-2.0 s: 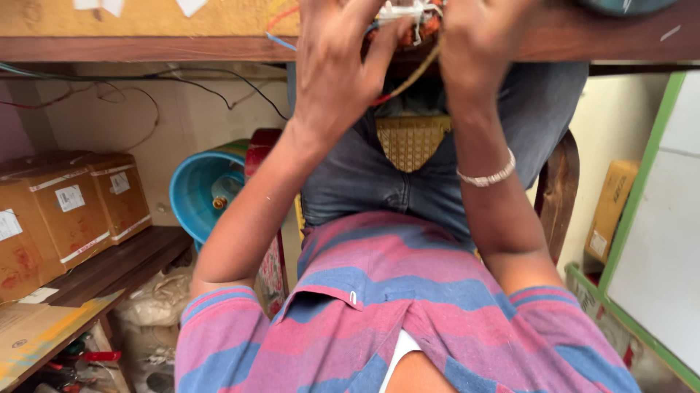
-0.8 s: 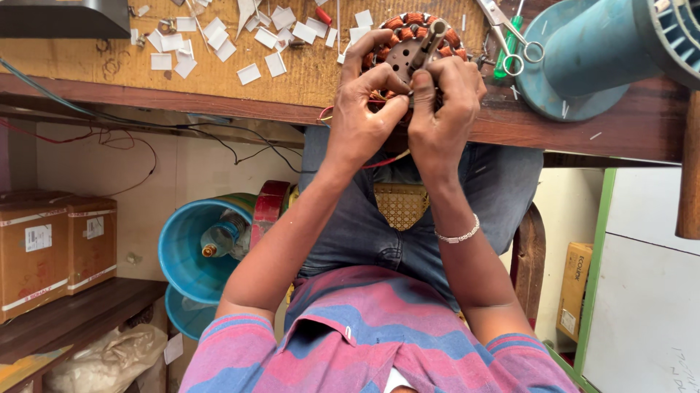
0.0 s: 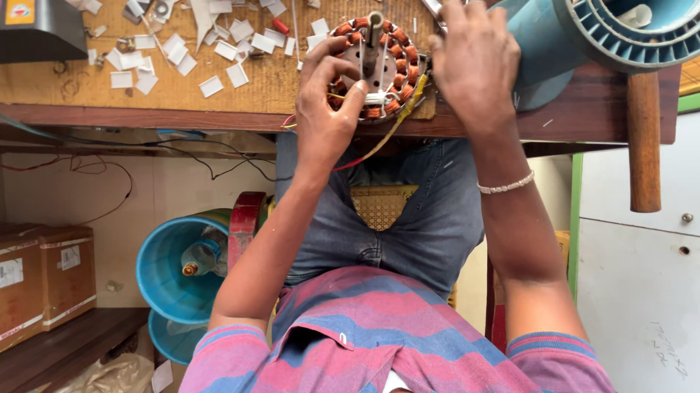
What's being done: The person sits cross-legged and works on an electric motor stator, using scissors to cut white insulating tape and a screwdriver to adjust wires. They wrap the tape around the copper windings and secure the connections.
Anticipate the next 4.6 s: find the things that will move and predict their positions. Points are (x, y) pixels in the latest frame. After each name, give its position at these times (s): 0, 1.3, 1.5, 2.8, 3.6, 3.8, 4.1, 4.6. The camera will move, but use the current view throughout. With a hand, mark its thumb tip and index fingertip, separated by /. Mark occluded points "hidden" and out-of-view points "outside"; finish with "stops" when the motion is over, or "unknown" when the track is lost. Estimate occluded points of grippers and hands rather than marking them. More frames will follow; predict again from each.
copper-wound motor stator with lead wires: (375, 69) (370, 113) (373, 108) (385, 103) (378, 95) (373, 91) (371, 90) (374, 100)
steel scissors: (434, 10) (366, 171) (367, 168) (409, 184) (384, 168) (387, 164) stops
left hand: (360, 89)/(355, 84) (335, 117)/(331, 117) (342, 123)/(334, 122) (381, 99)/(378, 89) (375, 107)/(376, 99) (372, 121)/(373, 112) (361, 124)/(361, 115) (351, 120)/(352, 110)
right hand: (434, 38)/(449, 13) (369, 182)/(359, 162) (372, 180)/(358, 158) (410, 207)/(399, 179) (385, 190)/(369, 160) (385, 184)/(369, 155) (385, 188)/(366, 156) (391, 187)/(372, 156)

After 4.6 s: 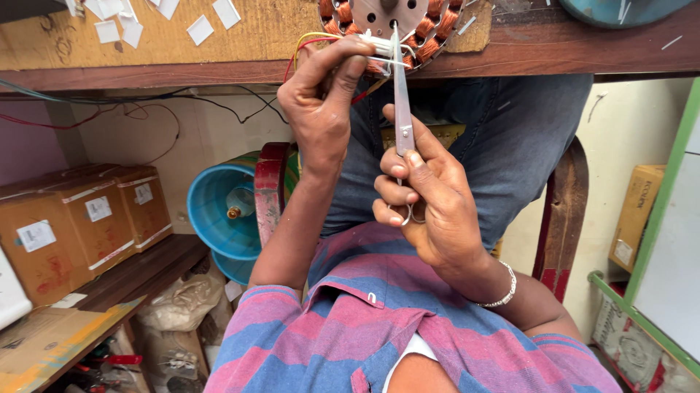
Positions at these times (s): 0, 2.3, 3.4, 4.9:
green-handled screwdriver: hidden hidden (550, 37) (523, 60)
left hand: (359, 62)/(359, 47) (381, 159)/(373, 124) (414, 171)/(414, 162) (428, 186)/(430, 170)
right hand: (408, 155)/(388, 111) outside (504, 63)/(572, 2) (461, 48)/(552, 8)

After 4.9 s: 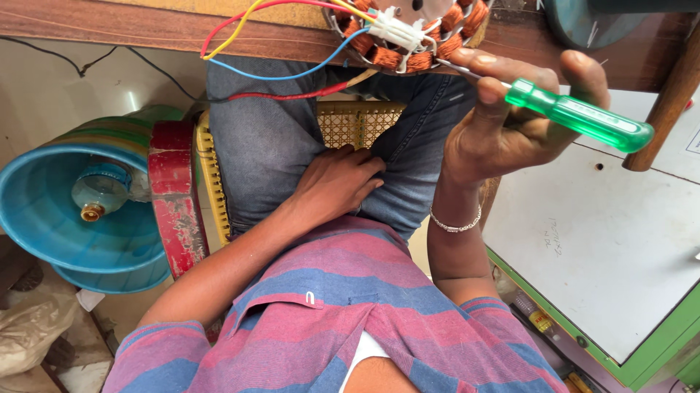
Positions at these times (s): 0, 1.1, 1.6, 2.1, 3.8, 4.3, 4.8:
green-handled screwdriver: (552, 106) (505, 141) (509, 128) (494, 126) hidden hidden hidden
left hand: (380, 186)/(380, 168) (385, 189)/(377, 170) (378, 186)/(376, 168) (387, 190)/(375, 172) (378, 183)/(376, 168) (380, 174)/(396, 165) (369, 91)/(407, 48)
right hand: (495, 81)/(577, 55) (466, 101)/(511, 100) (459, 87)/(504, 90) (447, 79)/(488, 82) (510, 26)/(528, 27) unknown

